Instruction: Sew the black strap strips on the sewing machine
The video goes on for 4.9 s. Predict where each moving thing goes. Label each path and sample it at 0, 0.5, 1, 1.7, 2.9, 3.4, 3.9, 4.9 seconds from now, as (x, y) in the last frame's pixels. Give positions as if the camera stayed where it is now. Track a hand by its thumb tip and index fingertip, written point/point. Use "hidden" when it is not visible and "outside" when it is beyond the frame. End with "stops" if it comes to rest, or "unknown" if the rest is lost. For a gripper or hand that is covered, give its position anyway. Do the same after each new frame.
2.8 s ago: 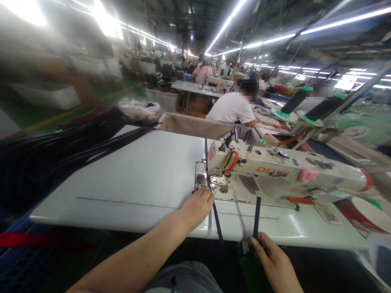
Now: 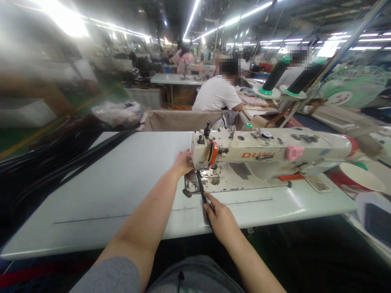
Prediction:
black strap strip: hidden hidden (185, 144) (155, 158) (142, 162) (56, 175) (37, 203) hidden
black strap strip: (202, 190) (202, 188) (203, 191) (199, 179) (200, 177) (197, 166) (198, 165) (200, 179)
small thread snips: (209, 203) (210, 202) (216, 200) (184, 194) hidden hidden hidden hidden
right hand: (206, 203)/(203, 192) (206, 201)/(203, 191) (210, 197)/(209, 192) (181, 187)/(179, 197) (204, 203)/(202, 189) (204, 200)/(202, 188) (203, 200)/(203, 187) (205, 206)/(203, 189)

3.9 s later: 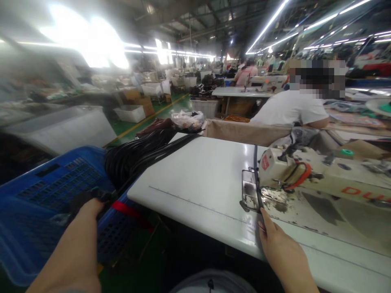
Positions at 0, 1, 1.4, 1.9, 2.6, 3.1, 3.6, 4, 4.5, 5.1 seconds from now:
black strap strip: (258, 183) (259, 199) (262, 208) (262, 213) (258, 190) (256, 163) (258, 155) (250, 157) (241, 159) (234, 163)
left hand: (114, 192)/(104, 200) (243, 211)/(250, 201) (257, 219)/(263, 209) (261, 220)/(263, 206) (258, 218)/(261, 205) (254, 204)/(259, 198) (253, 202)/(258, 195) (254, 182)/(258, 182) (252, 185)/(251, 184) (249, 192)/(252, 192)
right hand: (262, 224)/(262, 210) (265, 232)/(263, 211) (265, 229)/(264, 214) (275, 225)/(268, 220) (275, 227)/(268, 225) (275, 230)/(268, 226) (276, 231)/(268, 226) (277, 232)/(269, 229) stops

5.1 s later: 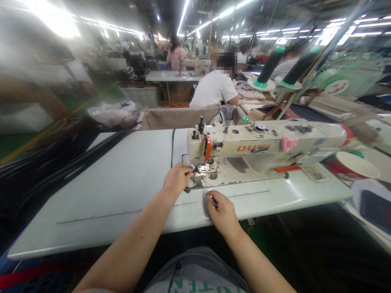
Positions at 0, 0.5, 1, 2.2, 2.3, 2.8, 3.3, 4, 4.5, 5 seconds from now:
black strap strip: (172, 150) (174, 155) (168, 179) (195, 202) (194, 201) (195, 201) (197, 202) (199, 207) (201, 206) (207, 212)
black strap strip: hidden hidden hidden hidden (386, 292) (354, 281) (360, 275) (346, 275) (304, 233) (239, 202)
small thread snips: (214, 201) (214, 200) (228, 211) outside outside (285, 262) (314, 261) (300, 256) (309, 236) (256, 233)
left hand: (190, 171)/(193, 171) (196, 179)/(197, 178) (196, 189)/(196, 179) (199, 193)/(197, 186) (197, 193)/(197, 185) (198, 191)/(198, 185) (199, 194)/(200, 186) (200, 192)/(200, 186) (196, 192)/(200, 186) (196, 190)/(203, 185)
right hand: (209, 198)/(205, 197) (211, 198)/(206, 197) (220, 205)/(215, 207) outside outside/(388, 285) (280, 246)/(281, 255) (310, 247)/(303, 252) (287, 242)/(287, 246) (297, 222)/(288, 223) (244, 223)/(237, 223)

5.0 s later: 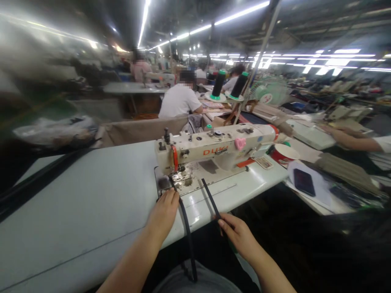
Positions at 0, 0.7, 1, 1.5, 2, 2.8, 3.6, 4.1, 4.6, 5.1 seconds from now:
black strap strip: (186, 220) (180, 199) (169, 179) (166, 171) (157, 150) (158, 146) hidden hidden (150, 150) (124, 166)
black strap strip: (212, 201) (197, 200) (195, 202) (191, 203) (191, 203) (182, 203) (175, 195) (174, 192) (174, 190) (169, 189)
small thread snips: (229, 225) (214, 219) (212, 220) (209, 221) (208, 220) (199, 221) (187, 209) (186, 207) (187, 203) (157, 202)
left hand: (172, 201)/(178, 193) (175, 199)/(179, 194) (176, 198)/(179, 194) (175, 198)/(179, 194) (173, 194)/(175, 187) (163, 179)/(167, 172) (167, 169)/(168, 161) (167, 167)/(169, 159) (155, 158)/(156, 163) (138, 182)/(135, 184)
right hand: (218, 219)/(213, 221) (202, 217)/(201, 210) (201, 219)/(199, 211) (197, 219)/(196, 212) (197, 219)/(195, 212) (189, 217)/(186, 209) (181, 208)/(178, 198) (182, 206)/(179, 197) (184, 201)/(181, 193) (158, 200)/(158, 209)

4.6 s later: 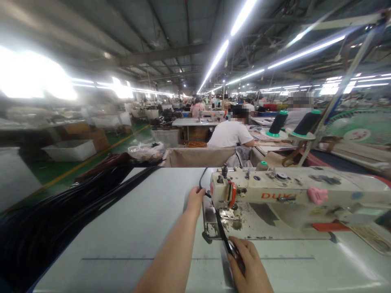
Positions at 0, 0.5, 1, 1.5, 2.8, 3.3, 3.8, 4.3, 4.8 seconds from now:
black strap strip: (201, 178) (182, 189) (173, 201) (172, 204) hidden hidden hidden hidden hidden
black strap strip: (222, 230) (219, 227) (219, 227) (219, 227) (216, 211) (217, 211) (218, 217) (220, 223) (220, 226)
small thread snips: (236, 255) (206, 238) (194, 236) (192, 238) hidden hidden hidden hidden hidden
left hand: (205, 188)/(204, 192) (191, 208)/(187, 209) (182, 233)/(179, 232) (182, 238)/(179, 238) unknown
right hand: (233, 250)/(228, 236) (208, 236)/(204, 247) (192, 227)/(190, 242) (193, 231)/(193, 249) (228, 248)/(221, 232) (228, 248)/(222, 232) (231, 251)/(221, 232) (234, 256)/(222, 233) (231, 256)/(222, 235)

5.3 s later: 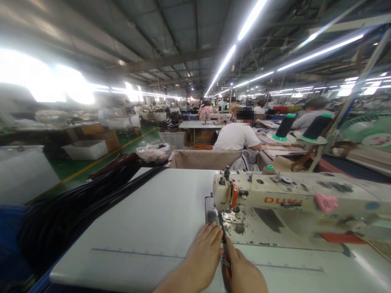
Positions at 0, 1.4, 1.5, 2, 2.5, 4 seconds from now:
black strap strip: (222, 230) (219, 217) (219, 217) (218, 213) (218, 213) (201, 197)
left hand: (221, 248)/(224, 230) (217, 233)/(221, 222) (217, 233)/(221, 222) (217, 208)/(221, 206) (215, 211)/(218, 210) (220, 233)/(221, 231)
right hand: (232, 259)/(224, 238) (234, 262)/(228, 255) (234, 262)/(228, 255) (233, 266)/(228, 260) (233, 265)/(228, 259) (236, 264)/(229, 257)

